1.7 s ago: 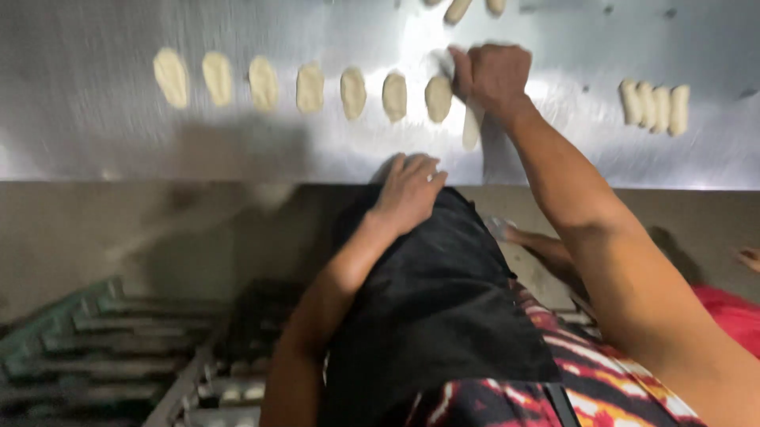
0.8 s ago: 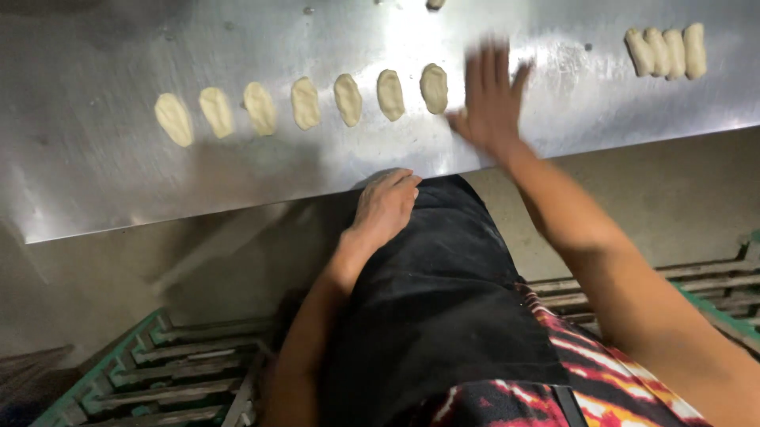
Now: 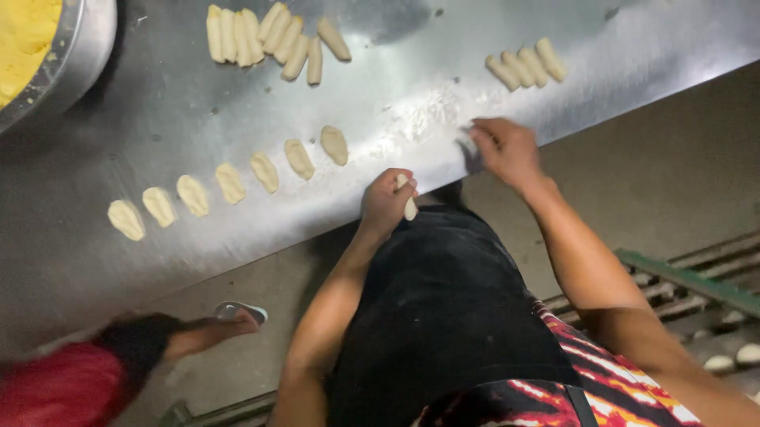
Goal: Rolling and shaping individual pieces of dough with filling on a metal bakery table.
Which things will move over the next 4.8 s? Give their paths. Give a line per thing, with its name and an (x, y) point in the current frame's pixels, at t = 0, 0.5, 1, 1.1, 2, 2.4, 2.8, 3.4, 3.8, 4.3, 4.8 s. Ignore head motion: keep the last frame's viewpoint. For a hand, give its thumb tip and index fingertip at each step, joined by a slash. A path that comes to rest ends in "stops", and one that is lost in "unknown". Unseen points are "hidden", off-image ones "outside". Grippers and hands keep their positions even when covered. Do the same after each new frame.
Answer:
bunch of filled dough rolls: (526, 65) (507, 114) (520, 99) (519, 97) (519, 104) (518, 102) (437, 152) (339, 129) (243, 87) (243, 87) hidden
left hand: (415, 183)/(414, 175) (481, 120)/(454, 101) (487, 118)/(479, 97) (491, 118)/(482, 98) (508, 101)/(492, 80) (519, 117)/(499, 81) (432, 163)/(427, 126) (325, 146)/(307, 115) (231, 103)/(212, 112) (413, 154)/(409, 149) (547, 91)/(537, 79)
right hand: (470, 136)/(473, 124) (489, 106)/(494, 81) (506, 115)/(499, 92) (506, 111)/(499, 95) (517, 115)/(507, 84) (522, 127)/(507, 90) (452, 139)/(434, 105) (486, 125)/(479, 112) (501, 156)/(498, 138) (547, 211)/(546, 191) (635, 268)/(634, 258)

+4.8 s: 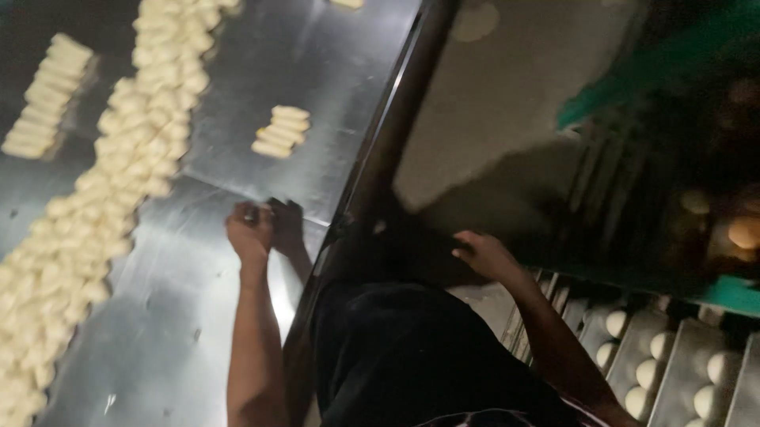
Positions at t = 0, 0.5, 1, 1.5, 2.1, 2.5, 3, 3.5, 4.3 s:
bunch of filled dough rolls: (281, 132) (281, 132) (316, 123) (305, 139) (326, 117) (351, 91) (387, 225) (394, 230) outside
left hand: (265, 207)/(252, 204) (274, 132)/(250, 132) (301, 174)/(279, 179) (291, 189)/(282, 205) (297, 175)/(290, 186) (336, 151)/(317, 148) (361, 217)/(343, 212) (398, 199)/(361, 192) (310, 425)/(286, 401)
right hand: (457, 253)/(456, 238) (466, 285)/(468, 276) (441, 169)/(440, 160) (417, 142)/(410, 138) (414, 149)/(406, 139) (416, 152)/(406, 142) (370, 180)/(370, 167) (397, 205)/(375, 184) (346, 362)/(309, 341)

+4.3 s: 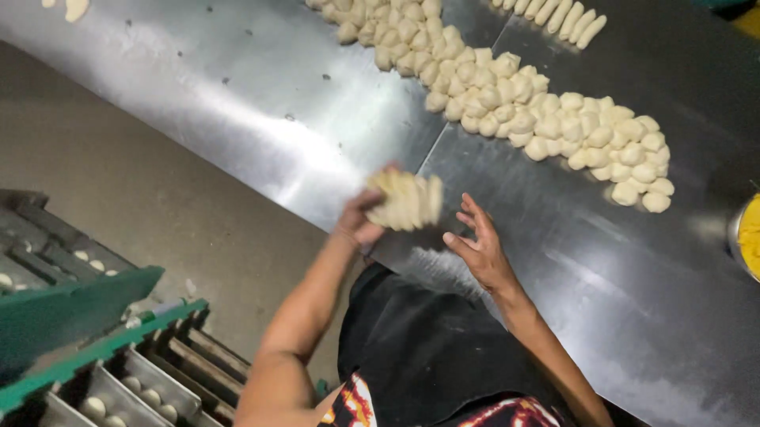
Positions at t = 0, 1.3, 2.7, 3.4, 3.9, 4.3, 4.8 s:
bunch of filled dough rolls: hidden hidden (686, 387) (701, 392) (700, 376) (632, 373) (628, 387)
left hand: (374, 187)/(390, 162) (583, 310)/(581, 303) (591, 341)/(602, 318) (614, 351)/(605, 340) (627, 355)/(636, 337) (599, 352)/(593, 342) (620, 372)/(615, 351)
right hand: (449, 236)/(464, 198) (585, 376)/(587, 365) (622, 356)/(628, 345) (601, 359)/(606, 342) (639, 363)/(650, 355) (624, 355)/(627, 352) (642, 383)/(637, 376)

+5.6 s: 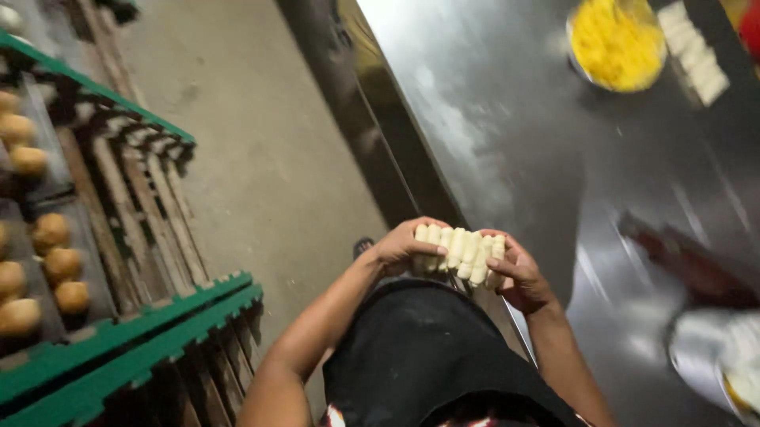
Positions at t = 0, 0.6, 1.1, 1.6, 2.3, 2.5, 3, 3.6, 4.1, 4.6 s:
bunch of filled dough rolls: (460, 254) (363, 151) (315, 5) outside outside outside outside outside outside outside
left hand: (445, 249)/(451, 227) (346, 148)/(356, 132) outside outside outside outside outside outside outside outside
right hand: (487, 256)/(480, 232) (374, 143)/(380, 135) outside outside outside outside outside outside outside (312, 27)/(308, 32)

